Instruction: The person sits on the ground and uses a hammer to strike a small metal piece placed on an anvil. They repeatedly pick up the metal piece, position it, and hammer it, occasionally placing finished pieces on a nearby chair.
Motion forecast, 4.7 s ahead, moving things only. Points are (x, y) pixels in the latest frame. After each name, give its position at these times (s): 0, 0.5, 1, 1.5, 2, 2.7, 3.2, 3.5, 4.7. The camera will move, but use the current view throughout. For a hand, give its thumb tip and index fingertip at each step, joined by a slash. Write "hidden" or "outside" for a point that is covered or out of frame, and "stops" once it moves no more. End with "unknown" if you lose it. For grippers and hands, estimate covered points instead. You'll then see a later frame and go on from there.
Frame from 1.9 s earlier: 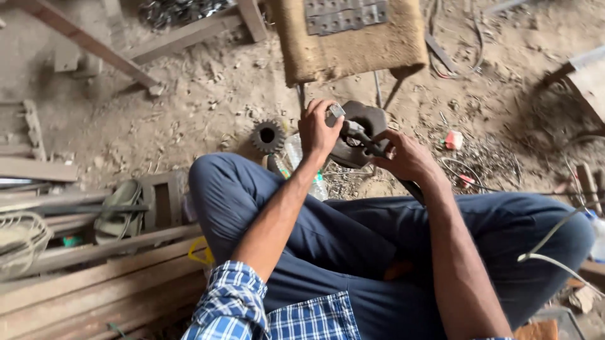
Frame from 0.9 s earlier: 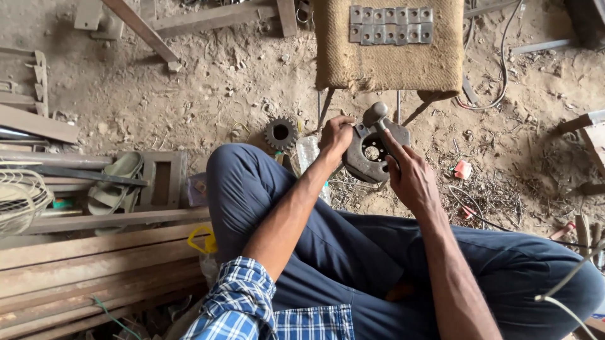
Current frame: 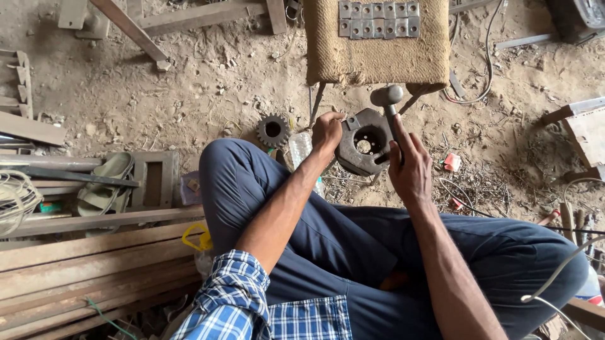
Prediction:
ball-peen hammer with dark handle: (395, 127) (383, 131) (372, 138) (382, 146) (370, 150) stops
small square metal plate with hole: (352, 124) (354, 125) (342, 121) (328, 109) (340, 48) stops
left hand: (336, 124)/(345, 116) (336, 125)/(337, 115) (354, 132)/(351, 115) (336, 113)/(322, 106) (346, 53)/(335, 36) (348, 40)/(337, 27) (339, 45)/(332, 35) (339, 43)/(331, 35) (351, 50)/(327, 28)
right hand: (394, 142)/(399, 115) (384, 147)/(385, 123) (375, 152)/(369, 129) (386, 160)/(378, 138) (374, 164)/(374, 139) (372, 165)/(370, 142) (372, 165)/(370, 142) (372, 165)/(370, 142) (374, 166)/(367, 137)

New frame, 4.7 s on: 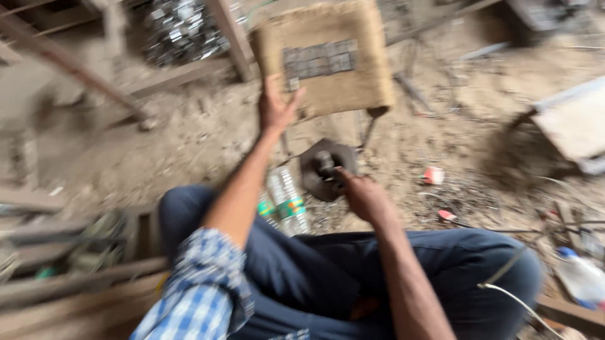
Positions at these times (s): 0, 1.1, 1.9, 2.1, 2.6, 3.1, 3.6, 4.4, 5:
left hand: (304, 87)/(279, 72) (316, 158)/(305, 142) stops

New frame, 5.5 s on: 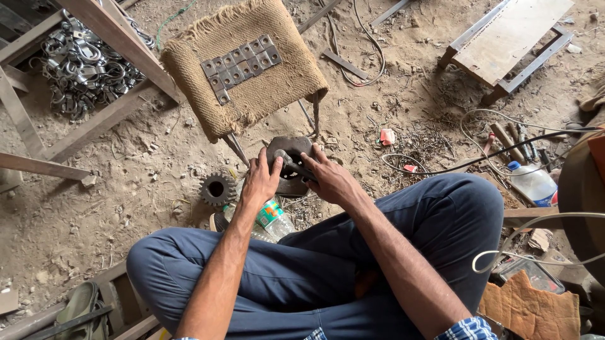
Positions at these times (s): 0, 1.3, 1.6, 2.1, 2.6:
ball-peen hammer with dark handle: (302, 170) (301, 171) (304, 169) (328, 154) (322, 146)
left hand: (279, 160)/(262, 147) (279, 159)/(262, 147) (282, 159)/(264, 145) (293, 158)/(267, 137) (293, 165)/(287, 155)
right hand: (307, 185)/(304, 153) (308, 184)/(304, 154) (311, 187)/(305, 151) (351, 144)/(345, 124) (341, 138)/(349, 97)

